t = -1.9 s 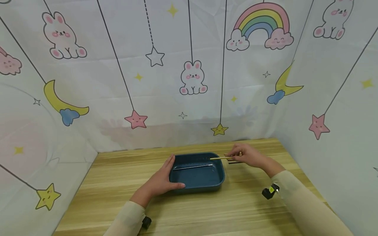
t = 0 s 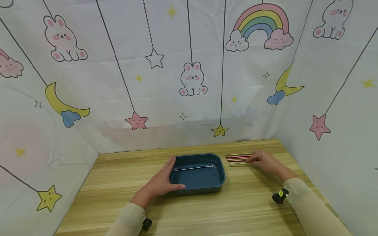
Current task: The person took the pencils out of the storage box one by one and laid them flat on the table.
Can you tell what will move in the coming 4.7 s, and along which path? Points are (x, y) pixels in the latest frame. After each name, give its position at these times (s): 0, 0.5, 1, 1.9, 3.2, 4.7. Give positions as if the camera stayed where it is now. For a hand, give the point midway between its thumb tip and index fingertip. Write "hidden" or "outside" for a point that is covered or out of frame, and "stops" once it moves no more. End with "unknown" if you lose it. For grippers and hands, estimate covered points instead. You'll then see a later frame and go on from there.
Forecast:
right hand: (243, 162) (242, 162) (242, 162) (243, 162) (199, 166) (188, 170)

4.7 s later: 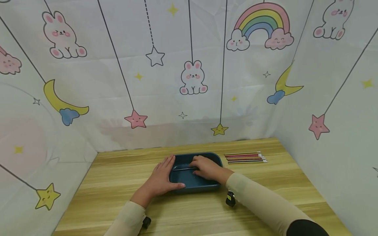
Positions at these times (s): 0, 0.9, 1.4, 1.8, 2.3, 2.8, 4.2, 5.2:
blue and black striped pencil: (193, 168) (192, 173) (193, 174) (193, 172) (198, 169) (209, 165) (243, 160) (248, 165)
right hand: (187, 169) (187, 172) (187, 173) (188, 172) (195, 167) (206, 164) (239, 159) (244, 163)

